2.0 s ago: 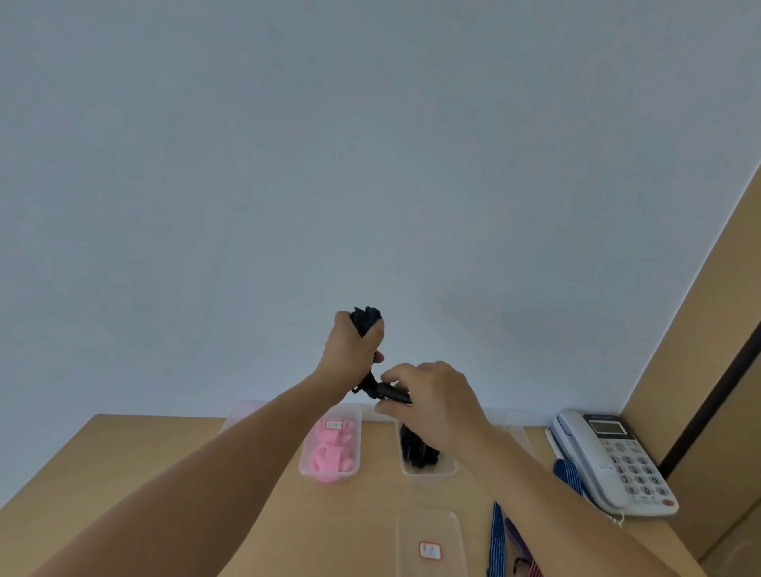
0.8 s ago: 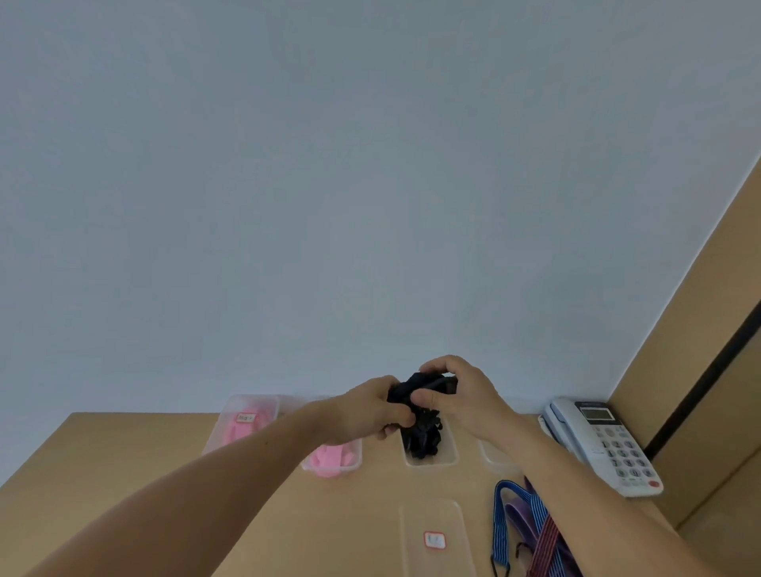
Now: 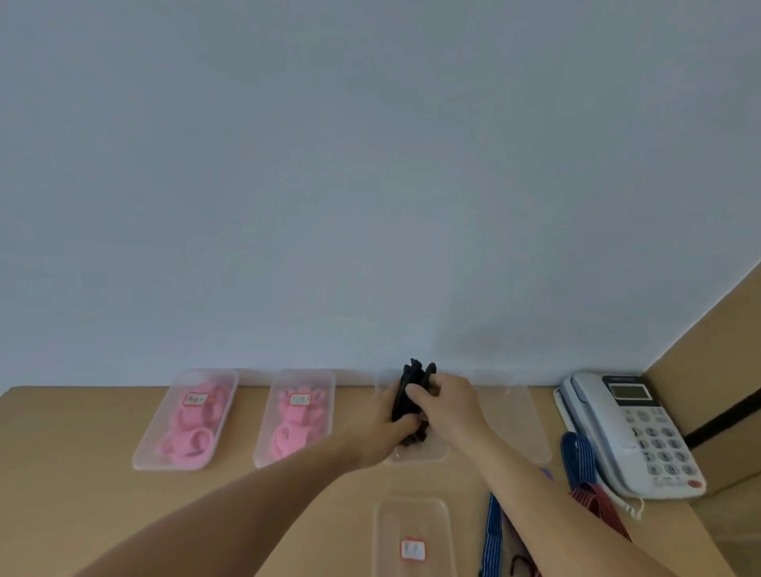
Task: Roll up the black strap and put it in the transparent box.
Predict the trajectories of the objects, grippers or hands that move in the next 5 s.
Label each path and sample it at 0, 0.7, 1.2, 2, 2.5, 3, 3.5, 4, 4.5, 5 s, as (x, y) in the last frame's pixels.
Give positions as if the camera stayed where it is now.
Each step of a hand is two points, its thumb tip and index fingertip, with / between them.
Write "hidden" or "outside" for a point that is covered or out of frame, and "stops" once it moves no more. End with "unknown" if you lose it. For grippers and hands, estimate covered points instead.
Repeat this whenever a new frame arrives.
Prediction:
black strap with hooks: (414, 396) (409, 412) (409, 412) (409, 413) (410, 418) (415, 418) stops
transparent lid with label: (414, 557) (414, 557) (414, 557) (414, 557) (414, 557) (414, 557) (414, 557) (414, 570) (436, 479) (410, 419)
left hand: (419, 419)/(430, 386) (400, 427)/(392, 386) (399, 420)/(392, 394) (398, 424)/(395, 389) (397, 428)/(395, 393) (401, 413)/(403, 377) (392, 470)/(404, 429) (375, 510)/(394, 469) (382, 418)/(383, 402) (374, 389)/(373, 401)
right hand: (412, 391)/(420, 406) (408, 418)/(406, 429) (410, 410)/(418, 422) (408, 413)/(411, 403) (408, 454)/(412, 423) (423, 420)/(422, 400) (418, 510)/(440, 507) (393, 550)/(450, 535) (449, 446)/(447, 451) (419, 383)/(429, 384)

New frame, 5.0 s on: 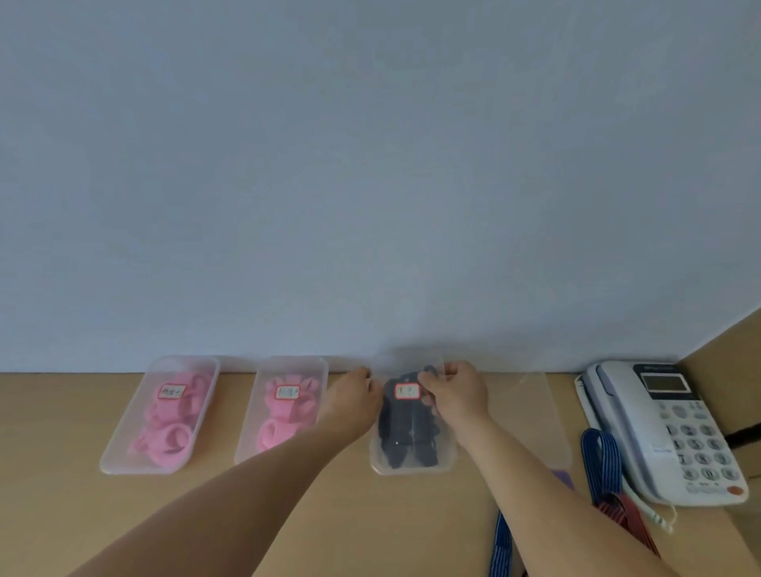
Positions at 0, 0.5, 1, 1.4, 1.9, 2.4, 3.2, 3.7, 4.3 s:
left hand: (371, 382)/(370, 394) (375, 381)/(381, 388) (388, 392)/(376, 359) (428, 408)/(412, 366) (440, 425)/(423, 369) (431, 410)/(423, 365) (427, 409)/(419, 366) (411, 413)/(405, 372) (413, 416)/(403, 373)
right hand: (422, 374)/(433, 375) (425, 380)/(439, 388) (430, 384)/(437, 386) (433, 379)/(437, 386) (442, 364)/(438, 383) (441, 383)/(446, 411) (442, 444)/(442, 464) (436, 454)/(438, 465) (442, 406)/(440, 435)

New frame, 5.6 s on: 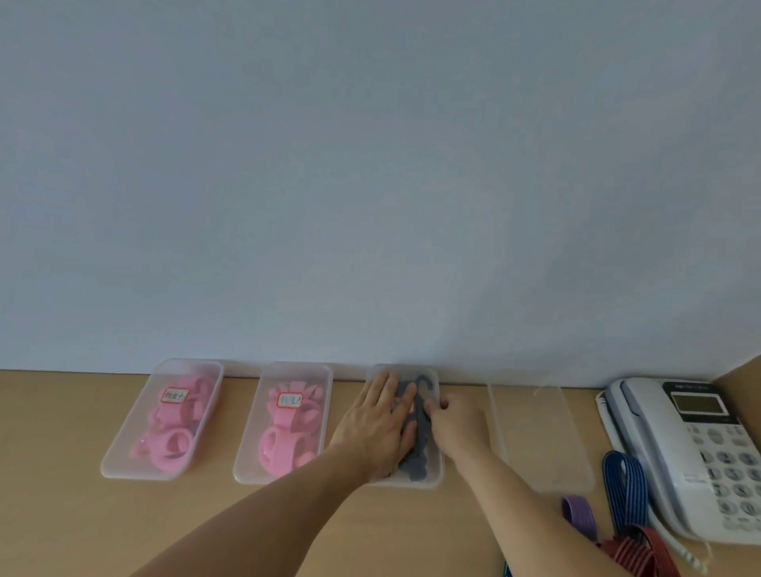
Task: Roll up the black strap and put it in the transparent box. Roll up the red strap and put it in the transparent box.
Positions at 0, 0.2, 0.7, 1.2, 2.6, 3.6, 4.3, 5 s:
transparent lid with label: (403, 426) (405, 422) (402, 398) stops
red striped strap with hooks: (642, 552) (642, 552) (642, 552) (642, 552) hidden outside outside outside
left hand: (419, 416)/(412, 376) (418, 414)/(413, 376) (452, 462)/(451, 424) outside unknown
right hand: (429, 399)/(429, 422) (429, 395)/(429, 419) (481, 457)/(480, 449) outside unknown

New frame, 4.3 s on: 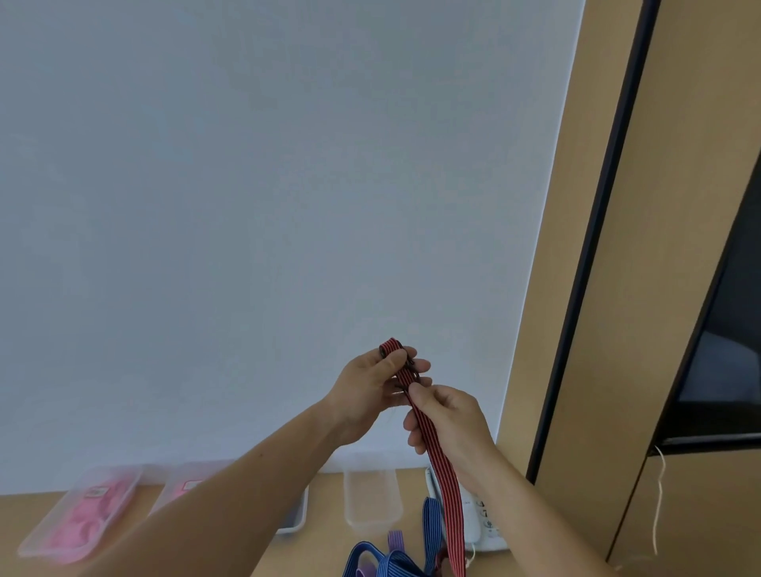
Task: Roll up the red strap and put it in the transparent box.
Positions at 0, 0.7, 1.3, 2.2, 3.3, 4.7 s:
red striped strap with hooks: (411, 387) (407, 404) (408, 391) (398, 396) (389, 397) (387, 391)
left hand: (402, 355)/(416, 359) (398, 381)/(403, 383) (394, 382)/(401, 380) (395, 395)/(402, 398) (386, 388)/(400, 399) (385, 398)/(390, 385)
right hand: (413, 385)/(406, 408) (417, 384)/(402, 417) (419, 384)/(399, 399) (406, 401)/(390, 424) (392, 408)/(393, 427) (390, 415)/(391, 427)

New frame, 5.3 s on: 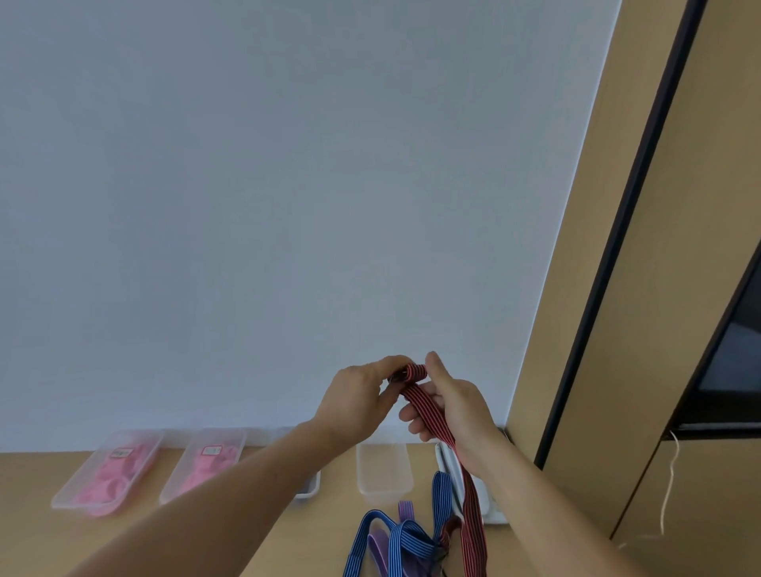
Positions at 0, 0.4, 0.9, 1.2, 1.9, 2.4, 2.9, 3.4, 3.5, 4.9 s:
red striped strap with hooks: (413, 383) (409, 377) (401, 355) (402, 349) (410, 371) (404, 342) (415, 359) (411, 369) (410, 356) (416, 366)
left hand: (397, 374)/(412, 361) (385, 382)/(404, 346) (406, 361)/(410, 364) (404, 352)/(406, 343) (382, 370)/(405, 332) (411, 352)/(416, 361) (405, 367)/(422, 349) (383, 371)/(412, 338) (380, 370)/(396, 322) (401, 367)/(415, 333)
right hand: (424, 357)/(400, 397) (411, 382)/(401, 393) (408, 388)/(408, 398) (418, 379)/(409, 399) (421, 360)/(406, 386) (416, 364)/(410, 395) (434, 343)/(407, 388) (421, 351)/(400, 378) (422, 351)/(406, 374) (433, 349)/(414, 384)

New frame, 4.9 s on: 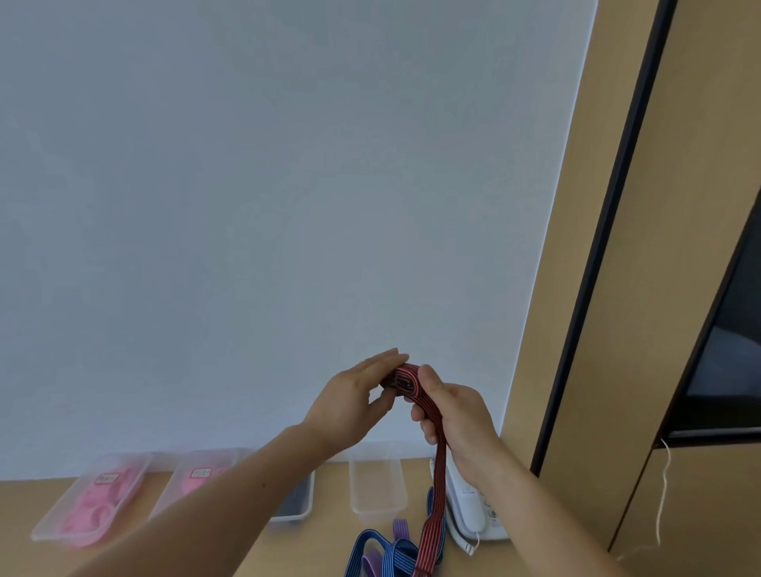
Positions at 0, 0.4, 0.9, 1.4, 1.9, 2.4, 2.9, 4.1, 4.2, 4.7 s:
red striped strap with hooks: (405, 382) (403, 364) (395, 358) (405, 382) (398, 356) (404, 370) (399, 373) (405, 375) (406, 382) (412, 407)
left hand: (390, 383)/(404, 349) (403, 360)/(420, 385) (397, 371)/(393, 348) (384, 391)/(405, 357) (407, 360)/(418, 386) (399, 384)/(406, 353) (376, 383)/(393, 333) (398, 388)/(410, 347) (397, 395)/(413, 352) (390, 417)/(423, 377)
right hand: (421, 364)/(403, 400) (414, 371)/(402, 398) (424, 372)/(409, 408) (419, 360)/(397, 404) (412, 369)/(401, 405) (429, 368)/(411, 408) (415, 363)/(398, 399) (426, 356)/(384, 408) (420, 359)/(385, 412) (419, 401)/(401, 412)

